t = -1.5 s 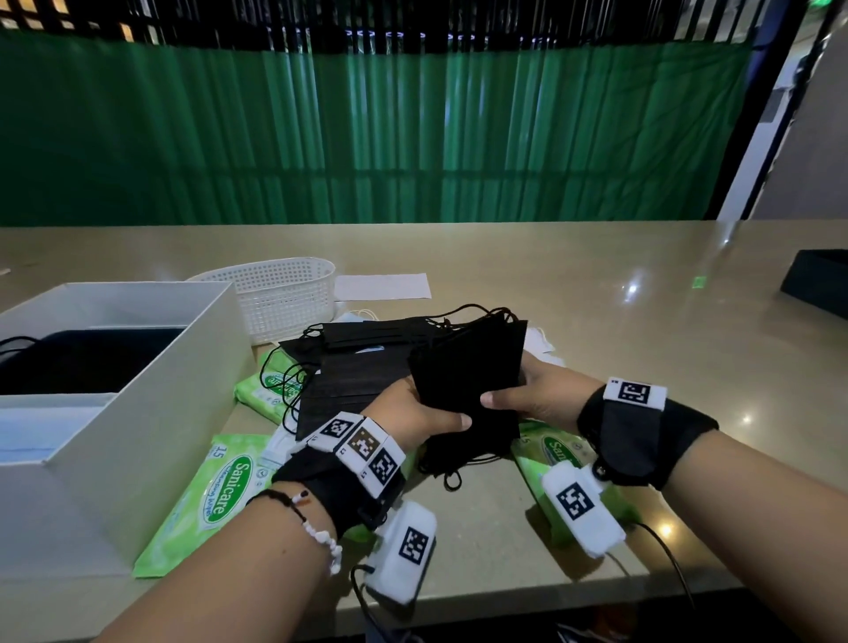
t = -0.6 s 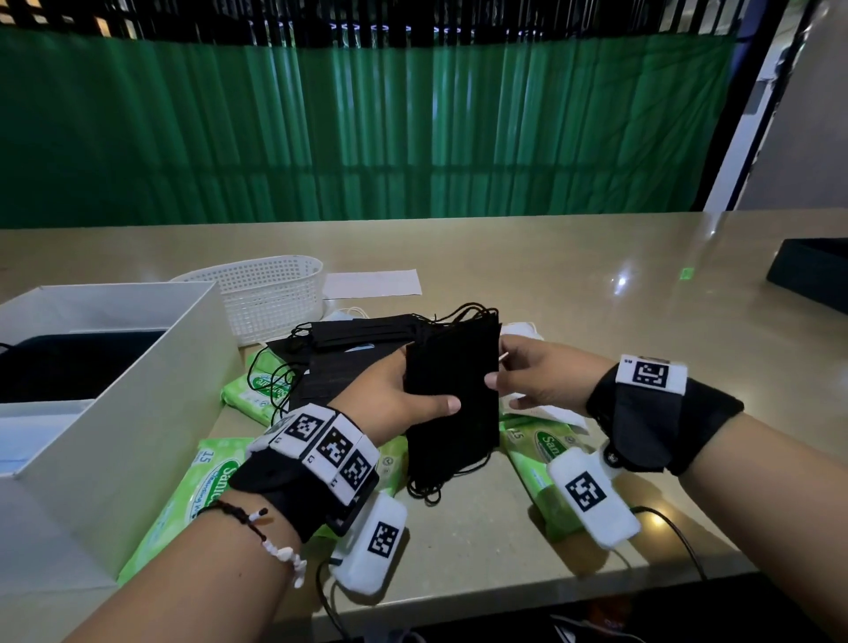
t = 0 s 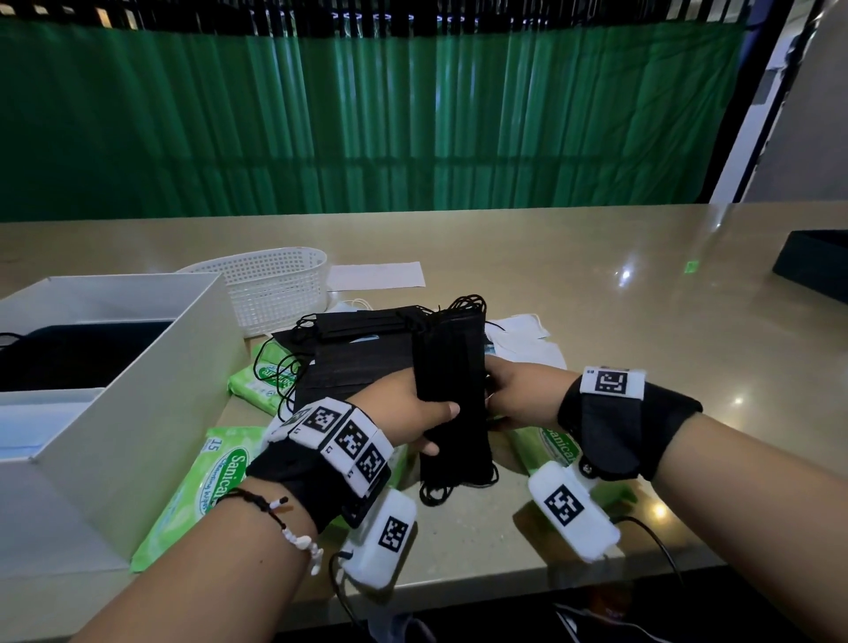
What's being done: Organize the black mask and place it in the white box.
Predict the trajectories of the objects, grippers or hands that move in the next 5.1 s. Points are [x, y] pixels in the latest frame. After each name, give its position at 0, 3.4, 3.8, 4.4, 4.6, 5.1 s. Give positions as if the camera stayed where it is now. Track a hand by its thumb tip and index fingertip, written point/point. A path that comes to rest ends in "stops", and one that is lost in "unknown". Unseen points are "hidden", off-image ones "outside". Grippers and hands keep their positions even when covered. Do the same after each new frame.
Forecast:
stack of black masks: [452, 395] hidden [79, 358] [75, 359] [41, 353] [41, 353]
right hand: [478, 407]/[450, 367] [112, 371]/[105, 396] [111, 371]/[104, 394] [114, 369]/[109, 393] [116, 376]/[113, 386] [385, 321]/[400, 334]

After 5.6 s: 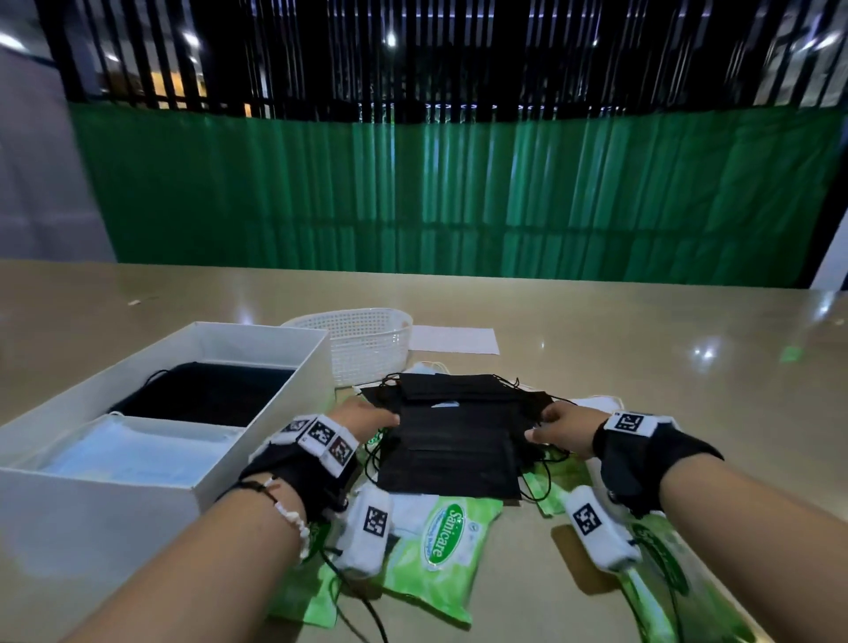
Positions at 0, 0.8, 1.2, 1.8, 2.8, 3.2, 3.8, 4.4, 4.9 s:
bunch of black masks: [450, 453] [451, 464] [431, 438] [437, 436] [478, 418] [466, 436] [466, 446] [480, 439] [404, 288]
black pleated mask: [488, 412] [484, 417] [517, 393] [506, 358] hidden hidden hidden hidden hidden
left hand: [400, 416]/[374, 415] [388, 441]/[378, 438] [367, 416]/[365, 416] [389, 414]/[379, 426] [442, 417]/[444, 391] [436, 425]/[436, 414] [431, 425]/[435, 419] [424, 420]/[440, 400] [331, 283]/[352, 267]
right hand: [521, 433]/[541, 429] [508, 436]/[515, 437] [576, 374]/[576, 375] [564, 348]/[558, 345] [523, 426]/[519, 414] [524, 426]/[522, 384] [493, 453]/[498, 403] [524, 421]/[519, 420] [498, 322]/[502, 302]

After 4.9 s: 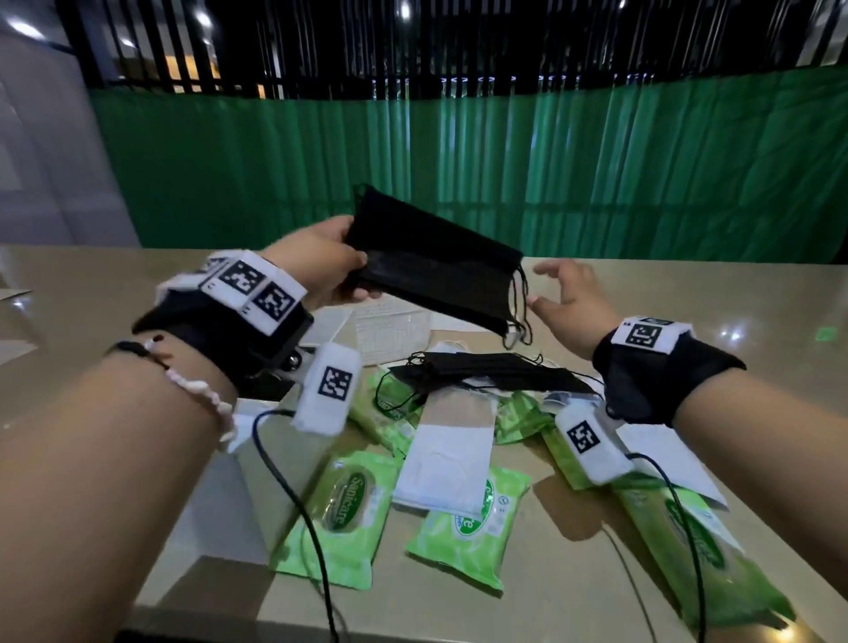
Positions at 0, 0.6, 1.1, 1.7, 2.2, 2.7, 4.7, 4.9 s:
bunch of black masks: [435, 262] [226, 306] [248, 348] [268, 368] [271, 370] [242, 367] stops
thin stack of black masks: [474, 366] [474, 366] [474, 366] [474, 366] [474, 366] [474, 366] [465, 363] [444, 352]
black pleated mask: [550, 381] [550, 381] [550, 381] [550, 381] [550, 381] [550, 381] [532, 381] [527, 382]
left hand: [361, 258]/[382, 241] [162, 288]/[173, 293] [188, 344]/[196, 346] [218, 370]/[216, 320] [269, 392]/[256, 373] [263, 360]/[258, 335] [408, 358]/[408, 357] [393, 335]/[405, 323]
right hand: [529, 298]/[532, 277] [276, 414]/[269, 403] [277, 423]/[274, 415] [278, 423]/[270, 415] [280, 424]/[271, 417] [279, 424]/[272, 416] [568, 378]/[584, 396] [568, 379]/[586, 401]

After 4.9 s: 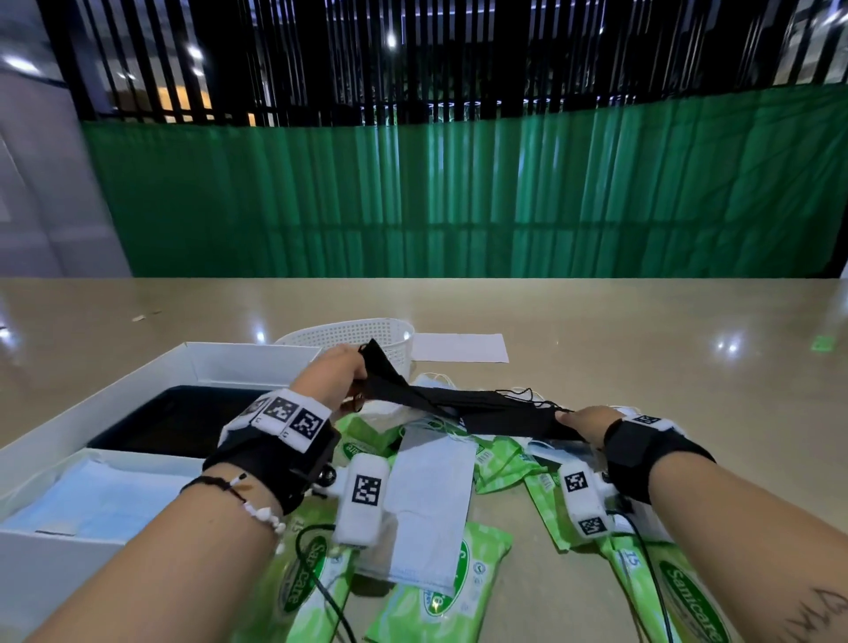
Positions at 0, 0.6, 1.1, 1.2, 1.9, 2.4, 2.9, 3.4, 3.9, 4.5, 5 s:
thin stack of black masks: [417, 391] [450, 314] [443, 467] [446, 469] [450, 485] [441, 480] [433, 481] stops
black pleated mask: [510, 419] [536, 402] [621, 394] [612, 378] [448, 437] hidden hidden hidden hidden hidden hidden
black pleated mask: hidden [462, 420] [462, 420] [462, 420] [462, 420] [462, 420] [462, 420] [462, 420] [456, 412] [455, 405] [506, 381]
left hand: [357, 378]/[369, 365] [373, 330]/[393, 302] [369, 490]/[378, 484] [381, 485]/[378, 485] [349, 444]/[381, 471] [346, 437]/[393, 466] [395, 479]/[394, 487] [398, 492]/[385, 490] [396, 492]/[393, 490] stops
right hand: [553, 416]/[573, 438] [598, 384]/[605, 387] [687, 358]/[688, 365] [676, 339]/[673, 347] [515, 401]/[509, 410] [518, 435]/[508, 425] [487, 458]/[496, 446] [512, 419]/[514, 409] [499, 401]/[510, 413] [483, 405]/[511, 406] [541, 382]/[546, 385]

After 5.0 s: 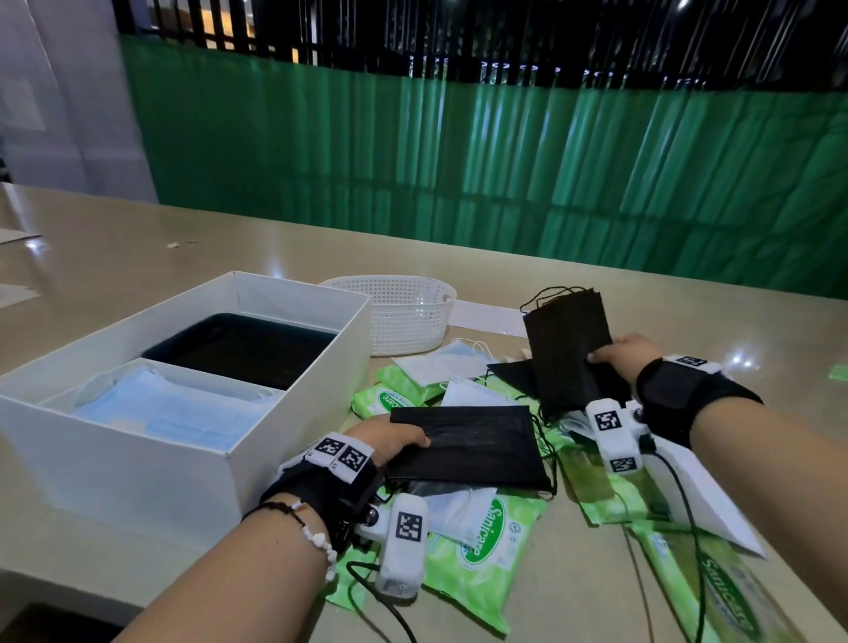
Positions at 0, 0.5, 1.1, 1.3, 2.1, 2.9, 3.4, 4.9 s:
thin stack of black masks: [466, 447] [463, 454] [460, 453] [464, 451] [467, 454] [458, 457] [459, 466] [552, 458]
black pleated mask: [575, 353] [537, 389] hidden hidden hidden hidden hidden hidden
black pleated mask: [514, 377] [514, 377] [514, 377] [516, 375] [520, 371] [479, 415] hidden hidden
left hand: [433, 441]/[427, 440] [410, 415]/[417, 430] [413, 382]/[434, 414] [435, 428]/[429, 438] [431, 436]/[423, 442] [427, 417]/[420, 439] [434, 412]/[423, 440] [488, 402]/[461, 438]
right hand: [587, 363]/[592, 366] [558, 371]/[552, 370] [480, 420]/[481, 419] [477, 396]/[474, 395] [520, 396]/[524, 381] [461, 398]/[473, 396] [427, 460]/[425, 451] [640, 436]/[656, 448]

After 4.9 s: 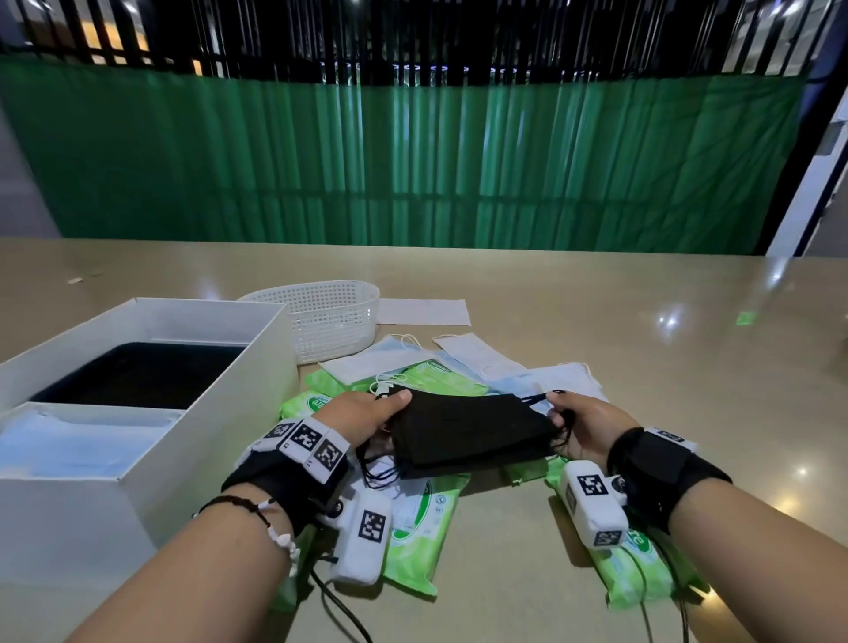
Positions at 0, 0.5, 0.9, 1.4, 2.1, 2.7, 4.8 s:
thin stack of black masks: [472, 430] [455, 421] [454, 437] [462, 445] [421, 343] [162, 259] [185, 379]
left hand: [406, 388]/[387, 426] [363, 385]/[357, 400] [351, 417]/[356, 397] [371, 438]/[359, 434] [307, 292]/[324, 243] [9, 148]/[18, 137] [168, 283]/[149, 324]
right hand: [547, 396]/[558, 403] [534, 411]/[542, 416] [541, 410]/[544, 418] [541, 411]/[548, 423] [536, 386]/[535, 353] [320, 316]/[297, 307] [261, 370]/[261, 363]

